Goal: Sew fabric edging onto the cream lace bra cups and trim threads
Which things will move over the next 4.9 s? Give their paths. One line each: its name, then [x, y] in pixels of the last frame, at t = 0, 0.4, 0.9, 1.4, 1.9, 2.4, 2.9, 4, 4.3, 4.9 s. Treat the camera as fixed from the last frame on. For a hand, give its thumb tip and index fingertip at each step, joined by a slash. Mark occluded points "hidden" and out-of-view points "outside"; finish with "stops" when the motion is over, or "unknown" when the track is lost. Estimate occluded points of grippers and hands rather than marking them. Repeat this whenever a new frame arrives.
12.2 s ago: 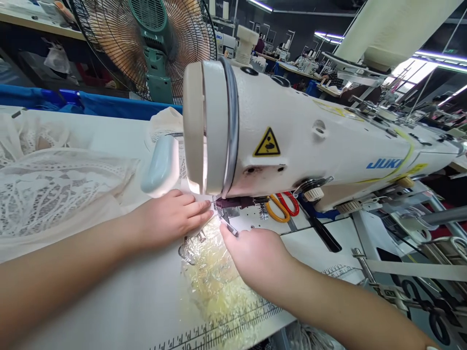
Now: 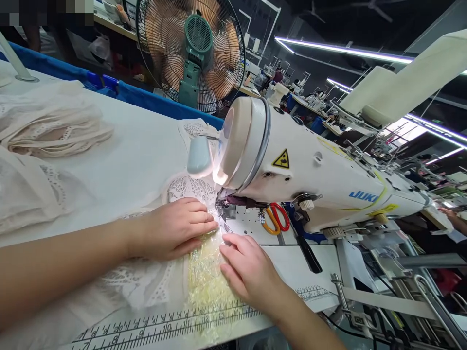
cream lace bra panel: [157, 248] [162, 245] [163, 232] [163, 226] [179, 249] [186, 246] [188, 247] [193, 236] [193, 223] [198, 220]
left hand: [202, 239]/[218, 237] [204, 235]/[216, 231] [206, 216]/[212, 213] [191, 224]/[183, 234] [185, 219]/[195, 218] [185, 220]/[199, 214] [189, 218]/[200, 216] [184, 256]/[194, 212] [180, 236]/[193, 194] [189, 204]/[189, 194]
right hand: [224, 265]/[218, 252] [226, 264]/[219, 254] [226, 263]/[218, 254] [187, 317]/[180, 284] [204, 259]/[208, 272] [219, 248]/[213, 243] [217, 248]/[214, 241] [229, 266]/[220, 256] [223, 251]/[215, 238] [219, 249]/[217, 223]

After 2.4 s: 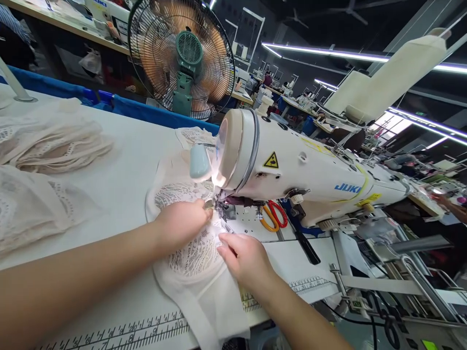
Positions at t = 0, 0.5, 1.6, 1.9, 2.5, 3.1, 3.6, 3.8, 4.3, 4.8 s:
cream lace bra panel: [191, 248] [193, 248] [197, 238] [196, 226] [200, 222] [202, 219] [202, 214] [202, 214] [202, 207] [202, 202]
left hand: [188, 223]/[201, 217] [192, 221]/[202, 219] [189, 257]/[196, 216] [185, 239]/[193, 199] [190, 208]/[190, 198] [201, 273]/[208, 229] [200, 268]/[206, 225] [201, 267]/[207, 225] [205, 257]/[209, 219] [211, 262]/[220, 238]
right hand: [223, 247]/[216, 243] [221, 248]/[217, 241] [233, 263]/[223, 255] [226, 250]/[217, 238] [223, 248]/[219, 224] [222, 268]/[219, 260] [224, 268]/[221, 261] [225, 267]/[222, 261] [226, 268]/[221, 258] [233, 270]/[223, 259]

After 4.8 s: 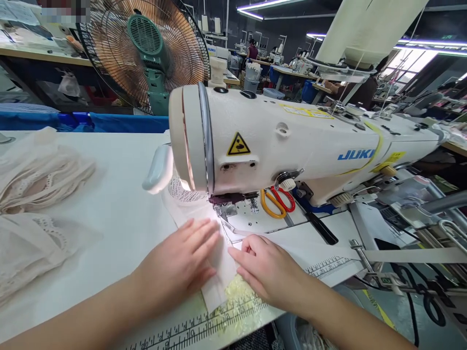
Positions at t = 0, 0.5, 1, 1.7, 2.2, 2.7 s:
cream lace bra panel: [194, 206] [191, 199] [187, 195] [181, 185] [175, 145] [183, 162]
left hand: [213, 267]/[221, 239] [215, 281]/[230, 267] [207, 253]/[222, 254] [204, 225]/[210, 230] [194, 214]/[207, 216] [196, 182]/[188, 176]
right hand: [239, 270]/[229, 259] [240, 270]/[232, 264] [241, 256]/[221, 240] [242, 260]/[220, 221] [241, 256]/[224, 233] [234, 254]/[229, 242]

